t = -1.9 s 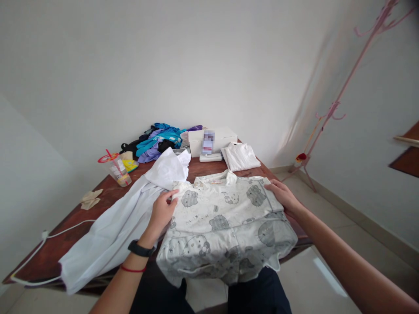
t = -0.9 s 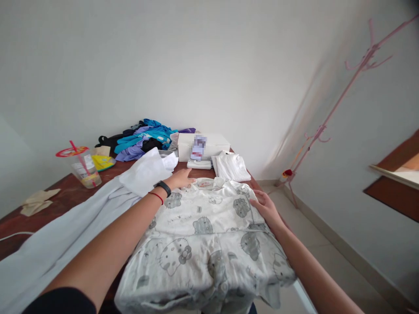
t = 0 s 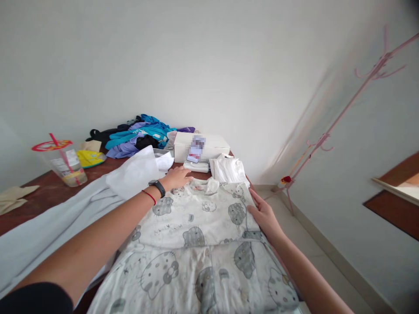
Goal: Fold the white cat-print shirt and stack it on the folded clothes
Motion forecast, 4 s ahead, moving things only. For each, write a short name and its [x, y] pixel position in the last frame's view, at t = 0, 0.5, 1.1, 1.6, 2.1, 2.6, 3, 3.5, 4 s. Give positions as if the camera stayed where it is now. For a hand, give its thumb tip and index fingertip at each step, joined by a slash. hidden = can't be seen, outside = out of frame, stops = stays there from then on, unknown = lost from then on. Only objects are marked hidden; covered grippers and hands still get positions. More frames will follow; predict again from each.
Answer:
white cat-print shirt: [202, 244] [199, 263] [184, 264] [179, 268] [179, 272] [178, 270] [184, 269] [187, 262] [189, 262]
left hand: [194, 179]/[194, 174] [219, 247]/[223, 223] [201, 210]/[202, 199] [198, 214]/[201, 200] [204, 216]/[196, 191] [200, 212]/[206, 201] [201, 211]/[202, 194] [208, 224]/[206, 203] [207, 224]/[209, 207]
right hand: [246, 206]/[247, 190] [244, 215]/[241, 205] [197, 235]/[201, 206] outside [206, 278]/[205, 278] outside/[187, 267] [203, 215]/[197, 208] [214, 187]/[212, 179] [211, 183]/[211, 180]

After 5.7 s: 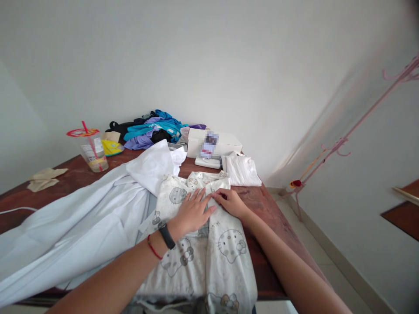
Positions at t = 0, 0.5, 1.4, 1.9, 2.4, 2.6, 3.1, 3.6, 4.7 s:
white cat-print shirt: [202, 244] [200, 246] [200, 245] [200, 245] [200, 248] [199, 248] [200, 251] [198, 254] [194, 252]
left hand: [214, 208]/[212, 194] [215, 207]/[212, 194] [217, 212]/[215, 194] [217, 212]/[214, 193] [217, 211]/[213, 192] [218, 212]/[214, 192] [219, 211]/[216, 196] [218, 210]/[218, 198] [176, 203]/[166, 201]
right hand: [214, 196]/[214, 201] [215, 195]/[214, 199] [215, 195]/[216, 201] [215, 195]/[215, 200] [216, 195]/[214, 200] [216, 194]/[214, 199] [220, 195]/[227, 198] [221, 193]/[227, 197] [214, 213]/[212, 206]

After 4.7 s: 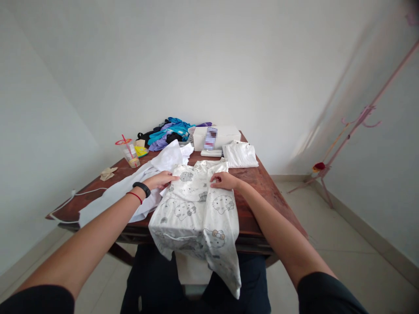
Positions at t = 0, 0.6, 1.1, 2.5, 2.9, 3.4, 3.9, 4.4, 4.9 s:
white cat-print shirt: [198, 212] [200, 212] [216, 214] [218, 208] [222, 215] [222, 215] [222, 213] [215, 210] [216, 206]
left hand: [183, 180]/[177, 180] [191, 172]/[192, 168] [222, 179]/[216, 173] [252, 253]/[255, 248] [229, 195]/[227, 181] [229, 197]/[227, 184] [224, 186]/[221, 175] [216, 178]/[215, 170] [212, 204]/[215, 191]
right hand: [212, 187]/[212, 183] [211, 184]/[213, 184] [213, 168]/[212, 176] [223, 167]/[224, 174] [227, 169]/[228, 173] [225, 173]/[230, 176] [219, 175]/[224, 176] [215, 176]/[218, 171] [213, 183]/[213, 168]

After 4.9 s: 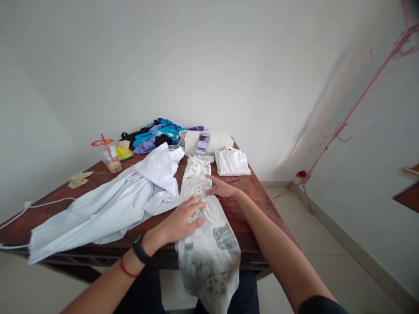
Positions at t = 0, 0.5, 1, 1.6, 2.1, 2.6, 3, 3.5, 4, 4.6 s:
white cat-print shirt: [208, 220] [201, 219] [200, 227] [191, 232] [187, 238] [183, 231] [176, 252] [183, 238] [189, 221] [197, 222]
left hand: [204, 219]/[207, 203] [198, 239]/[203, 219] [193, 236]/[199, 222] [159, 265]/[188, 247] [172, 271]/[172, 252] [180, 275]/[195, 253] [180, 268]/[195, 245] [187, 294]/[192, 229] [193, 210]/[201, 201] [190, 221]/[195, 210]
right hand: [205, 193]/[205, 176] [213, 241]/[201, 215] [222, 261]/[219, 246] [206, 272]/[211, 235] [216, 241]/[219, 216] [197, 252]/[212, 212] [199, 261]/[182, 245] [193, 255]/[187, 233] [200, 204]/[198, 200] [205, 199]/[203, 201]

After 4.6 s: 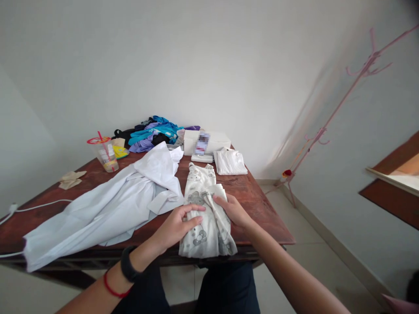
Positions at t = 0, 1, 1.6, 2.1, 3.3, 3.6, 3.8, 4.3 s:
white cat-print shirt: [208, 218] [206, 222] [209, 216] [211, 210] [206, 207] stops
left hand: [203, 216]/[204, 206] [176, 246]/[199, 219] [195, 231]/[203, 206] [203, 240]/[207, 221] [208, 200]/[208, 185] [207, 200]/[206, 184] [208, 200]/[207, 186] [211, 202]/[211, 187]
right hand: [213, 197]/[210, 198] [239, 233]/[221, 211] [219, 243]/[211, 212] [224, 207]/[220, 204] [206, 194]/[202, 179] [204, 193]/[199, 182] [209, 190]/[211, 178] [211, 186]/[210, 190]

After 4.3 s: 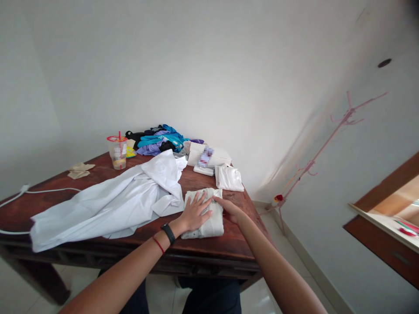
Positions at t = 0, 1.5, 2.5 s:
white cat-print shirt: [206, 215] hidden [229, 175]
left hand: [212, 211]/[213, 197] [203, 193]/[207, 195] [203, 194]/[205, 198]

